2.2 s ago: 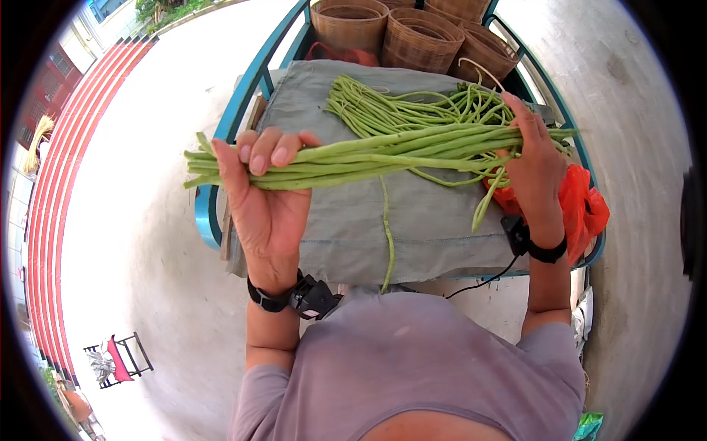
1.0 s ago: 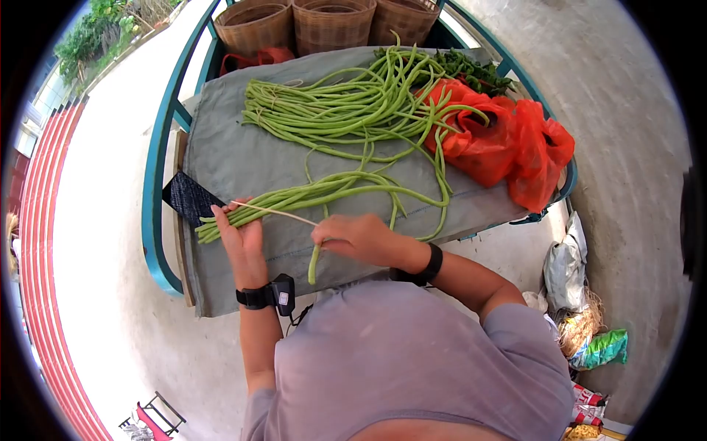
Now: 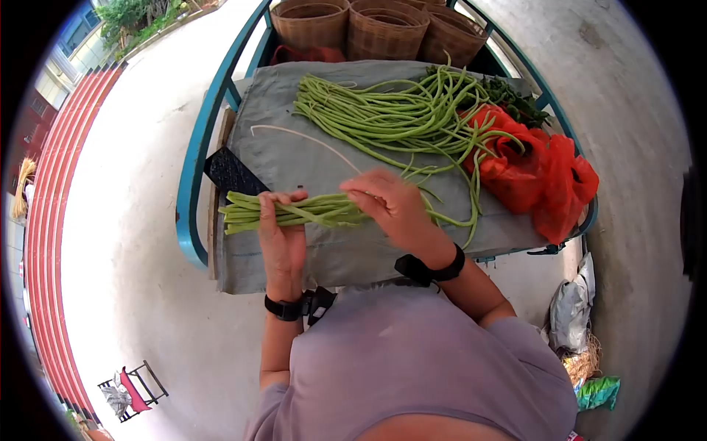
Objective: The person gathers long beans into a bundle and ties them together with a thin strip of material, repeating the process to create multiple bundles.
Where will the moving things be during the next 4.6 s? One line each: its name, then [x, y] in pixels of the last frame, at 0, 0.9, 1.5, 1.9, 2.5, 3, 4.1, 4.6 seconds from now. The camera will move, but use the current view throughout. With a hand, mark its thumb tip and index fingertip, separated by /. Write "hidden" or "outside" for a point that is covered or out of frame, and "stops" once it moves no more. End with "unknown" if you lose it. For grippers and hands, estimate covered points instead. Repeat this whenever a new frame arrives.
bundle of long green beans: [326, 208] [321, 205] [299, 223] [290, 220] [287, 230] [308, 220] [273, 159] [361, 160]
thin pale tying strip: [320, 144] [564, 199] [521, 84] [396, 143] [419, 123] [316, 182] [345, 74] [313, 155]
left hand: [264, 200]/[276, 199] [235, 198]/[244, 199] [252, 205]/[264, 195] [245, 211]/[250, 190] [253, 215]/[253, 214] [313, 205]/[309, 197] [294, 165]/[296, 157] [357, 174]/[344, 157]
right hand: [360, 193]/[353, 183] [546, 211]/[545, 213] [492, 138]/[499, 133] [400, 184]/[404, 181] [430, 153]/[426, 137] [301, 207]/[295, 175] [371, 119]/[361, 119] [389, 182]/[382, 177]

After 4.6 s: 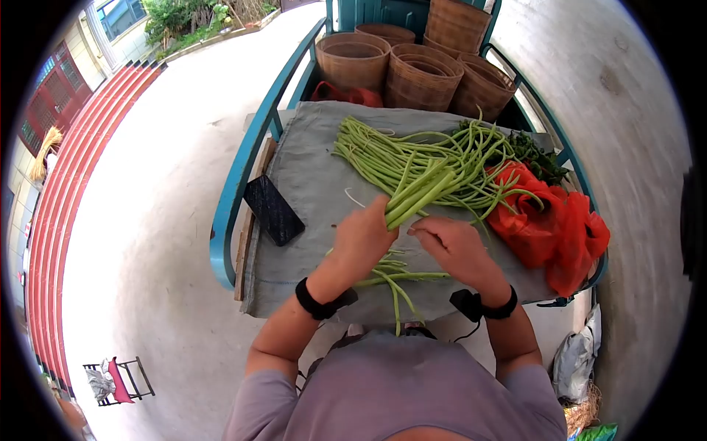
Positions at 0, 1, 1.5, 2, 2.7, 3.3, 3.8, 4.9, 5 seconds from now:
bundle of long green beans: [400, 212] [404, 233] [364, 217] [341, 230] [352, 244] [354, 242] [362, 244] stops
thin pale tying strip: [359, 203] [377, 219] [387, 228] [362, 226] [356, 255] [356, 251] [348, 223] [351, 234] [352, 234]
left hand: [395, 225]/[384, 207] [398, 253]/[396, 235] [385, 222]/[382, 208] [364, 231]/[360, 214] [348, 259]/[356, 224] [362, 257]/[361, 228] [371, 263]/[366, 227] [370, 257]/[364, 220] [370, 259]/[363, 222]
right hand: [424, 236]/[418, 230] [432, 220]/[431, 232] [404, 244]/[390, 256] [374, 236]/[368, 226] [371, 227]/[361, 228] [373, 233]/[365, 230] [373, 249]/[362, 248] [375, 242]/[366, 238] [375, 244]/[368, 237]

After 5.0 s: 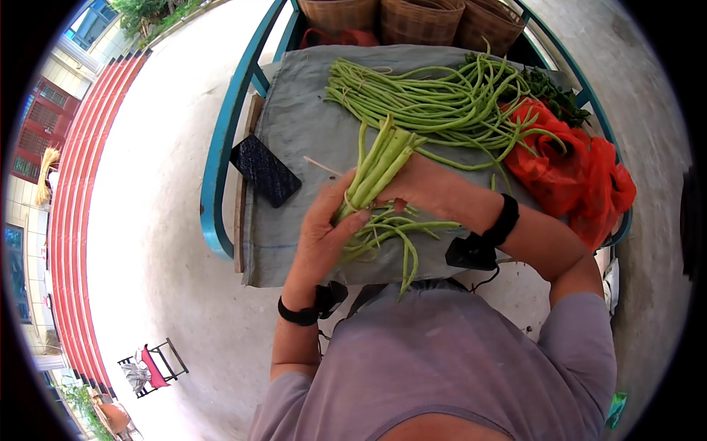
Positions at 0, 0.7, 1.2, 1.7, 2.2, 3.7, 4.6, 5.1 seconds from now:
bundle of long green beans: [360, 195] [338, 196] [337, 200] [348, 202] [359, 190] [394, 165] [391, 151] [394, 148]
thin pale tying strip: [342, 190] [342, 195] [338, 194] [349, 197] [359, 181] [343, 107] [346, 107] [353, 114]
pile of bundled long beans: [425, 101] [425, 101] [425, 101] [425, 101] [425, 101] [425, 101] [405, 108] [411, 113]
left hand: [366, 217]/[355, 174] [342, 197]/[348, 180] [328, 189]/[345, 177] [339, 189]/[350, 190] [338, 198]/[339, 192] [367, 135]/[370, 134] [373, 123]/[378, 121] [372, 120]/[377, 116]
right hand: [370, 200]/[362, 191] [357, 189]/[359, 178] [359, 178]/[357, 174] [374, 182]/[369, 180] [376, 167]/[376, 163] [485, 175]/[484, 155] [394, 76]/[409, 79] [387, 74]/[404, 82]

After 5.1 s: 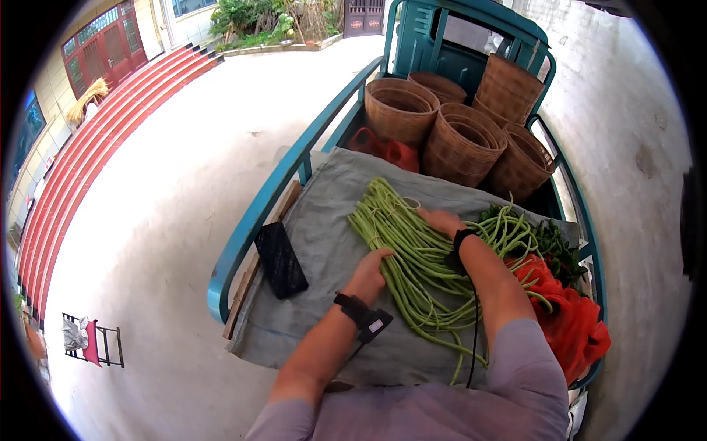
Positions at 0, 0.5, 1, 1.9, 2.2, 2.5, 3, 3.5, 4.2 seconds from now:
bundle of long green beans: [400, 281] [403, 279] [403, 290] [353, 310] [354, 311] [354, 311] [354, 311] [353, 314] [349, 327]
thin pale tying strip: [376, 239] [371, 234] [358, 238] [345, 247] [341, 250] [341, 250] hidden hidden hidden
pile of bundled long beans: [425, 251] [425, 256] [427, 276] [382, 299] [385, 296] [385, 296] [384, 288] [387, 306] [384, 312]
left hand: [390, 250]/[395, 248] [394, 246]/[400, 242] [385, 241]/[401, 235] [353, 243]/[357, 246] [330, 300]/[327, 292] [381, 350]/[379, 323] [454, 352]/[437, 316] [411, 367]/[423, 356] [358, 275]/[332, 269]
right hand: [417, 208]/[429, 216] [412, 222]/[417, 230] [413, 235]/[419, 245] [410, 251]/[400, 271] [430, 292]/[450, 287] [444, 295]/[439, 275] [462, 316]/[461, 292] [478, 317]/[467, 313] [426, 275]/[415, 284]

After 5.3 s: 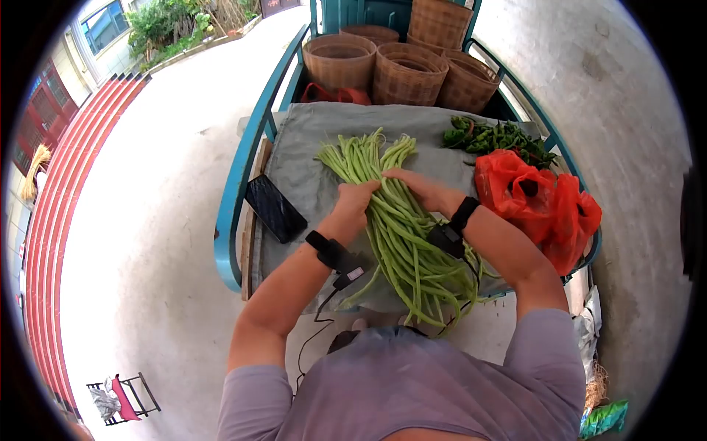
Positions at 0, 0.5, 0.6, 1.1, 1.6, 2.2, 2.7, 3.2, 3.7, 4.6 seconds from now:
bundle of long green beans: [387, 237] [432, 240] [428, 244] [421, 237] [421, 237] [421, 237] [411, 232] [412, 229] [399, 219] [413, 231]
pile of bundled long beans: [407, 220] [447, 225] [449, 225] [447, 226] [447, 226] [448, 218] [440, 217] [447, 212] [437, 209] [444, 219]
left hand: [377, 179]/[382, 178] [438, 230]/[419, 222] [435, 233]/[419, 227] [404, 225]/[397, 217] [394, 191]/[390, 189] [407, 195]/[404, 191] [407, 209]/[409, 202] [400, 205]/[401, 202] [368, 175]/[385, 177] [400, 186]/[406, 184]
right hand: [385, 173]/[381, 187] [458, 229]/[464, 212] [460, 228]/[460, 215] [484, 235]/[486, 211] [438, 221]/[444, 200] [410, 200]/[422, 200] [405, 198]/[417, 198] [447, 171]/[442, 174] [400, 215]/[395, 197] [414, 205]/[420, 197]

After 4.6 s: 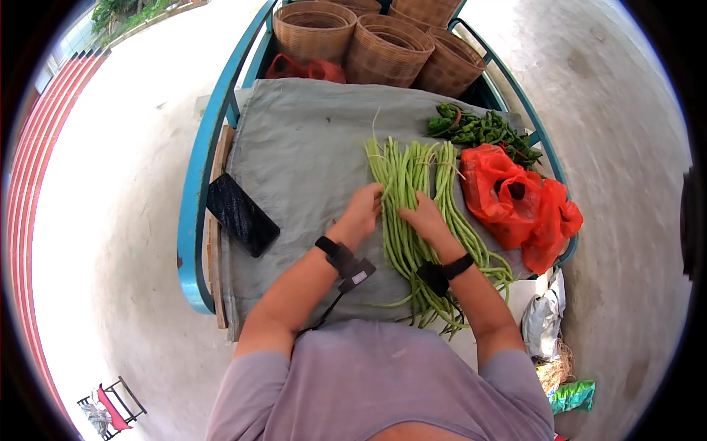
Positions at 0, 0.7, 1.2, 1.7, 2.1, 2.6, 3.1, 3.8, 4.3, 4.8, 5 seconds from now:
thin pale tying strip: hidden [323, 137] [273, 134] [318, 130] stops
thin pale tying strip: [374, 123] [381, 126] [381, 126] [394, 128] [385, 116] hidden hidden hidden hidden hidden hidden
thin pale tying strip: [422, 162] [422, 162] [422, 162] [422, 162] [422, 162] [422, 162] [422, 162] [426, 160] [430, 160] [435, 173] [453, 212]
left hand: [386, 188]/[392, 184] [311, 127]/[324, 136] [318, 133]/[313, 133] [396, 151]/[391, 148] [377, 115]/[380, 118] [336, 111]/[300, 75] [415, 167]/[420, 158] [422, 159]/[422, 157] [431, 160]/[430, 158] [417, 152]/[421, 148] [411, 144]/[411, 140]
right hand: [401, 210]/[405, 198] [404, 216]/[410, 205] [433, 201]/[436, 191] [444, 226]/[444, 219] [450, 225]/[447, 217] [454, 175]/[453, 170] [433, 183]/[434, 185] [430, 175]/[433, 174] [432, 163]/[431, 170] [439, 185]/[440, 189] [455, 203]/[454, 209]

